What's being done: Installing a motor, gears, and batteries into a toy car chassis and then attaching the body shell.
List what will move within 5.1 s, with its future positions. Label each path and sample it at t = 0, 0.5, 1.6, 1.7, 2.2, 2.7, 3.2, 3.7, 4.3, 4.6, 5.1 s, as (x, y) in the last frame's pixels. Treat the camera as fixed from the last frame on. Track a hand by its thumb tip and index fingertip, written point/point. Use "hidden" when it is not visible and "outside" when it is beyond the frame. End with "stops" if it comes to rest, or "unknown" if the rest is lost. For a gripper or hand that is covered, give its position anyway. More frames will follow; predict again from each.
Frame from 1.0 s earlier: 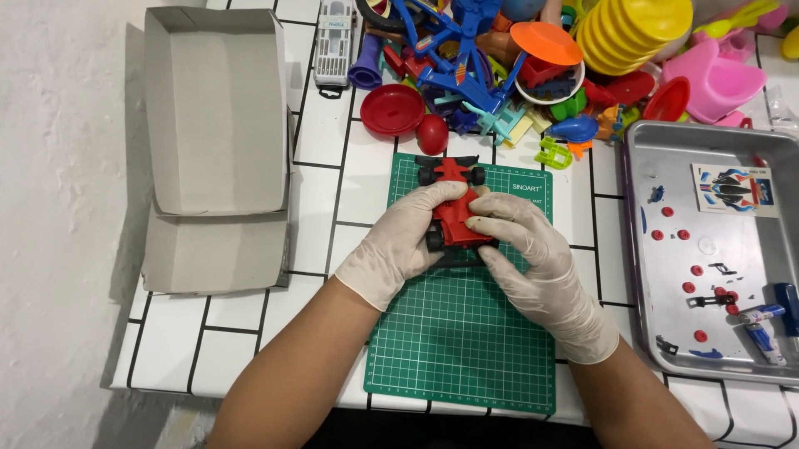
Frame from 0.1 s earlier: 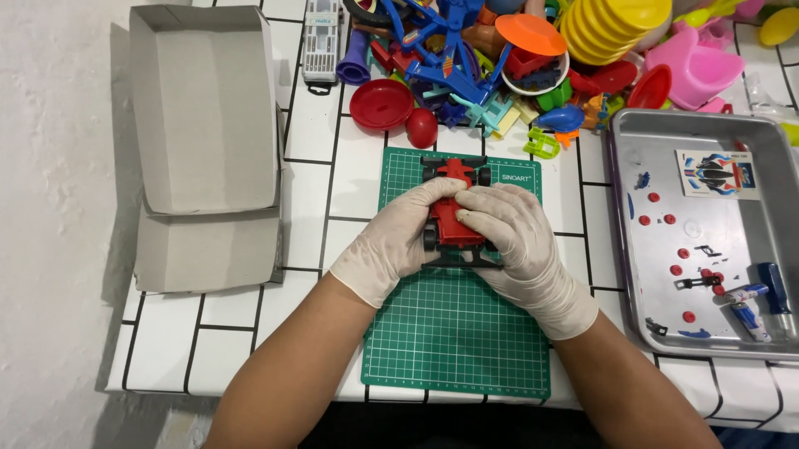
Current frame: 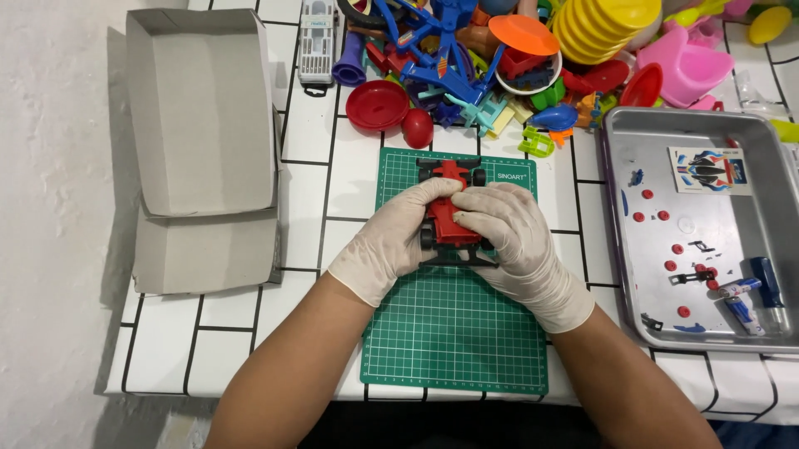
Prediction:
red toy car with black chassis: (451, 212) (502, 196) (497, 219) (497, 218) (501, 218) (500, 214) (483, 195) (486, 191) (490, 192) stops
small black plastic body clip: (700, 246) (700, 246) (700, 246) (700, 246) (700, 246) (704, 236) (528, 243) hidden hidden hidden hidden
left hand: (459, 188)/(467, 187) (425, 143)/(463, 187) (504, 224)/(506, 184) (502, 225)/(504, 185) (504, 210)/(513, 185) (499, 208)/(510, 183) (474, 185)/(484, 165) (492, 192)/(490, 153) (490, 184)/(492, 158) (489, 185)/(494, 159) (497, 195)/(496, 164)
right hand: (447, 238)/(452, 217) (494, 212)/(513, 195) (482, 218)/(506, 187) (480, 219)/(509, 184) (738, 245)/(725, 229) (723, 251)/(698, 241) (539, 248)/(560, 204) (506, 225)/(513, 198) (506, 220)/(519, 198) (511, 224)/(522, 200) (512, 214)/(511, 202)

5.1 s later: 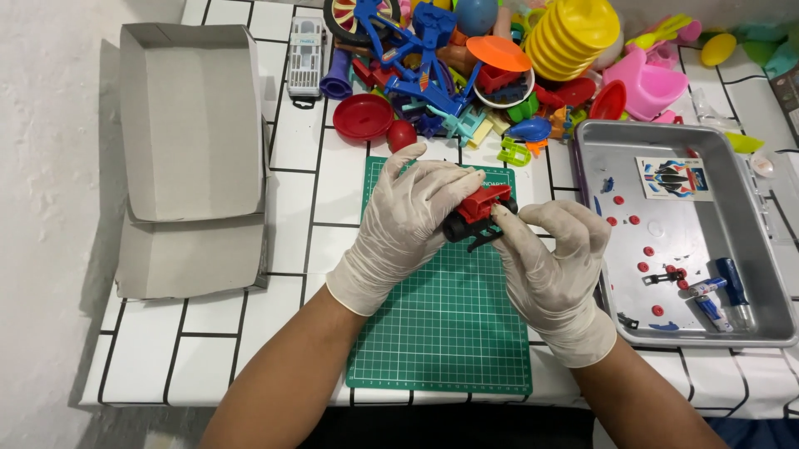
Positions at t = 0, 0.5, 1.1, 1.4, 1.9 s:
left hand: (484, 204)/(483, 175) (486, 211)/(485, 177) (491, 214)/(491, 182) (494, 214)/(495, 184) (498, 222)/(496, 185)
right hand: (498, 222)/(497, 210) (498, 226)/(495, 205) (490, 235)/(501, 216) (491, 238)/(504, 222) (495, 250)/(488, 238)

